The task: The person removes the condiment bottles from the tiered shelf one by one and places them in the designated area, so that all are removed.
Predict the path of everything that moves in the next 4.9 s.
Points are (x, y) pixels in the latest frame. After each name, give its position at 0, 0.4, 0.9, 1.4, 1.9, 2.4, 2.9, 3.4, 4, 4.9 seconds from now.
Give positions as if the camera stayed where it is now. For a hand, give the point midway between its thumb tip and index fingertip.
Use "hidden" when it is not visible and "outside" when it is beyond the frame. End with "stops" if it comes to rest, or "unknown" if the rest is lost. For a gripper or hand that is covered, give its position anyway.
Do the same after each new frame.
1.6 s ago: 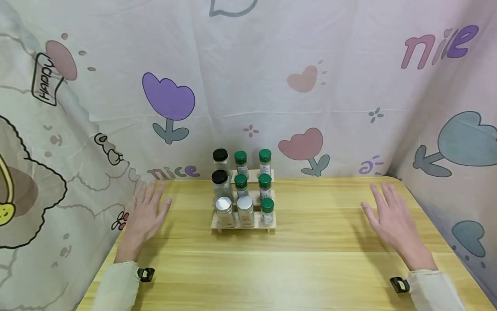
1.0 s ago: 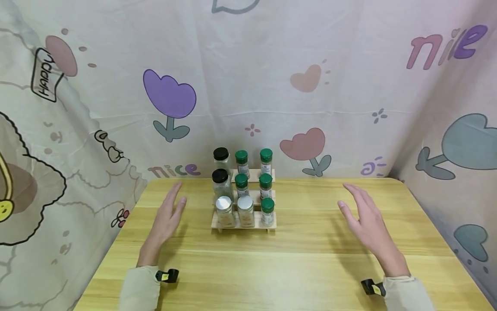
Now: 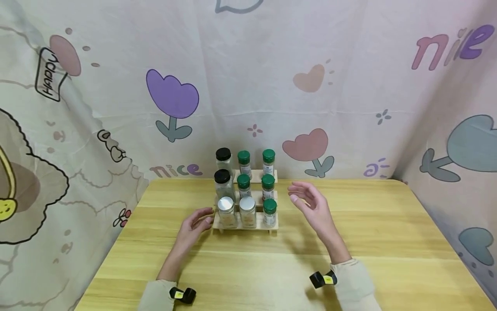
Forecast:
small green-capped spice bottle: (269, 213) (269, 213) (270, 212) (269, 212) (269, 212) (270, 210) (277, 205) (294, 198) (302, 185) (295, 182)
right hand: (288, 191) (277, 200) (267, 206) (265, 207) (264, 208) (266, 206) (275, 201) (292, 192) (300, 180) (294, 176)

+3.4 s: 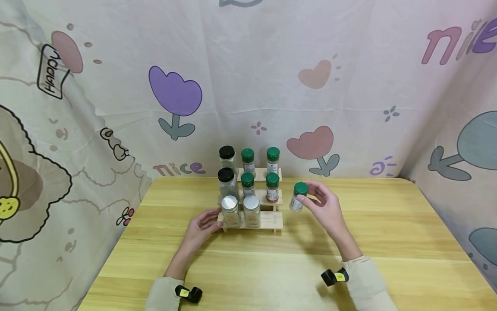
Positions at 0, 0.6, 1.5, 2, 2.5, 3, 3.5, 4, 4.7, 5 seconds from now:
small green-capped spice bottle: (299, 197) (307, 184) (300, 181) stops
right hand: (297, 191) (305, 179) (298, 175) (297, 177) (300, 177) (310, 176) (304, 183) (291, 188) (264, 204) (257, 207)

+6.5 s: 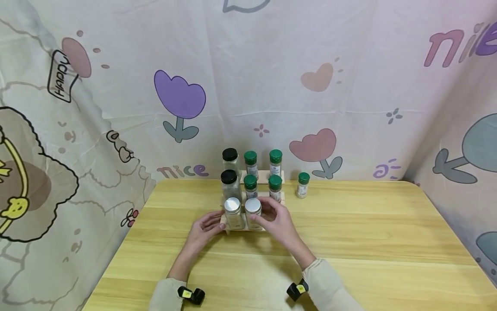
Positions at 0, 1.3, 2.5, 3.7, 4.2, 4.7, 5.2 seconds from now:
silver-capped glass spice jar: (253, 213) (283, 205) (320, 191) (325, 183) (322, 185) stops
right hand: (248, 210) (280, 199) (321, 184) (328, 175) (325, 178) stops

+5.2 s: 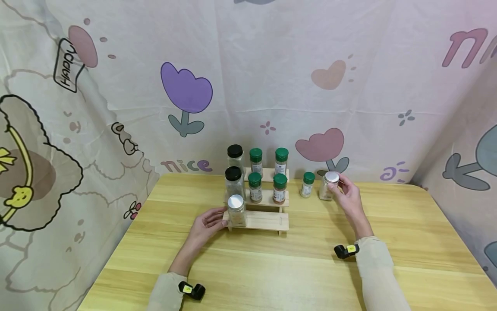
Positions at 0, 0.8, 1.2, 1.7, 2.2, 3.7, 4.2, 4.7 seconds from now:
right hand: (330, 178) (338, 177) (336, 180) (322, 182) (302, 187) (243, 211) (234, 208) (230, 206)

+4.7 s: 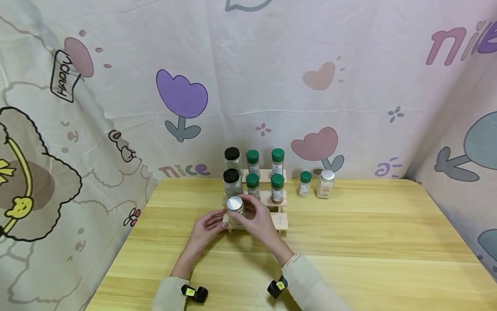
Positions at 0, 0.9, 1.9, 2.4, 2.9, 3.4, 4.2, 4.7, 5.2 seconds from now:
silver-capped glass spice jar: (236, 212) (235, 217) (251, 217) (264, 213) (277, 209) (293, 200) (316, 191) (329, 187) (343, 185)
right hand: (229, 207) (226, 213) (243, 212) (257, 208) (271, 204) (290, 195) (315, 184) (329, 180) (344, 179)

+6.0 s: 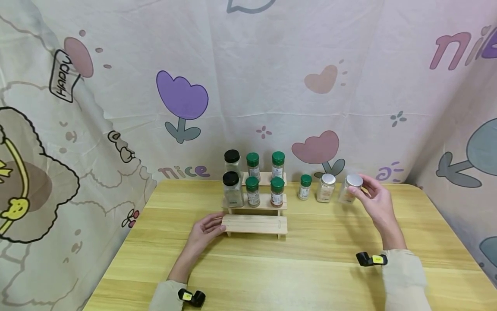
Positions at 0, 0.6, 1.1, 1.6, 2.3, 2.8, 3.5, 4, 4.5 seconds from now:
right hand: (349, 183) (354, 183) (354, 184) (355, 183) (362, 181) (359, 180) (339, 181) (319, 184) (302, 189)

